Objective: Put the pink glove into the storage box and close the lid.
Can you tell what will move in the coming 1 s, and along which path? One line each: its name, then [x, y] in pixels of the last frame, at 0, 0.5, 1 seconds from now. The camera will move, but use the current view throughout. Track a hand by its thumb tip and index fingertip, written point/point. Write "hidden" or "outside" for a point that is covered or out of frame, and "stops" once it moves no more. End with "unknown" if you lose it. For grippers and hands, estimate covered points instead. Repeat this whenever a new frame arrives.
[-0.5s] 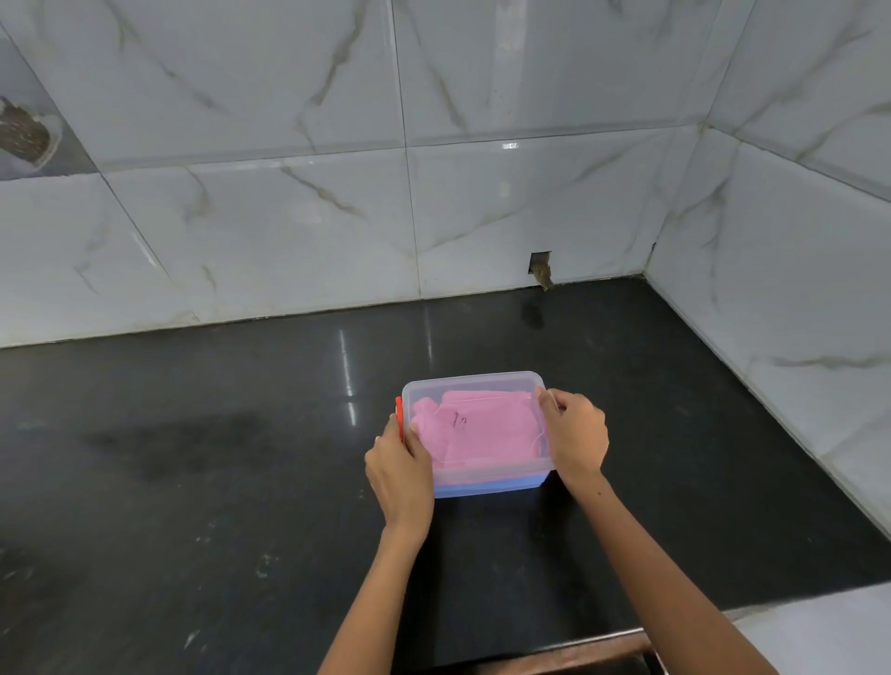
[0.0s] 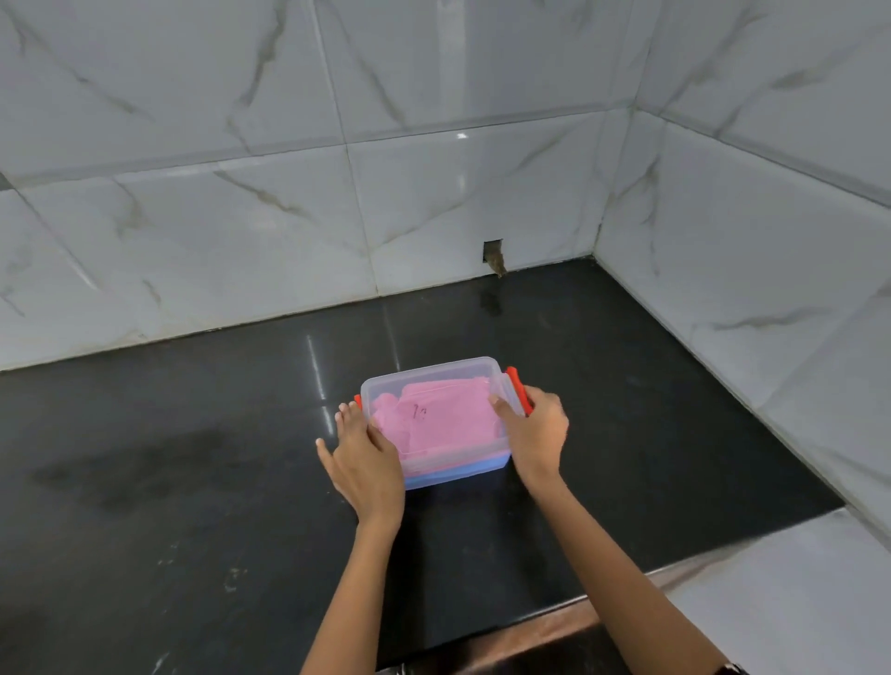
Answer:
clear plastic storage box with red latches: [437, 420] [423, 420] [290, 421]
left hand: [364, 431]/[352, 409] [349, 433]/[338, 410] [204, 439]/[201, 410]
right hand: [497, 395]/[513, 392] [490, 401]/[505, 372] [335, 405]/[362, 367]

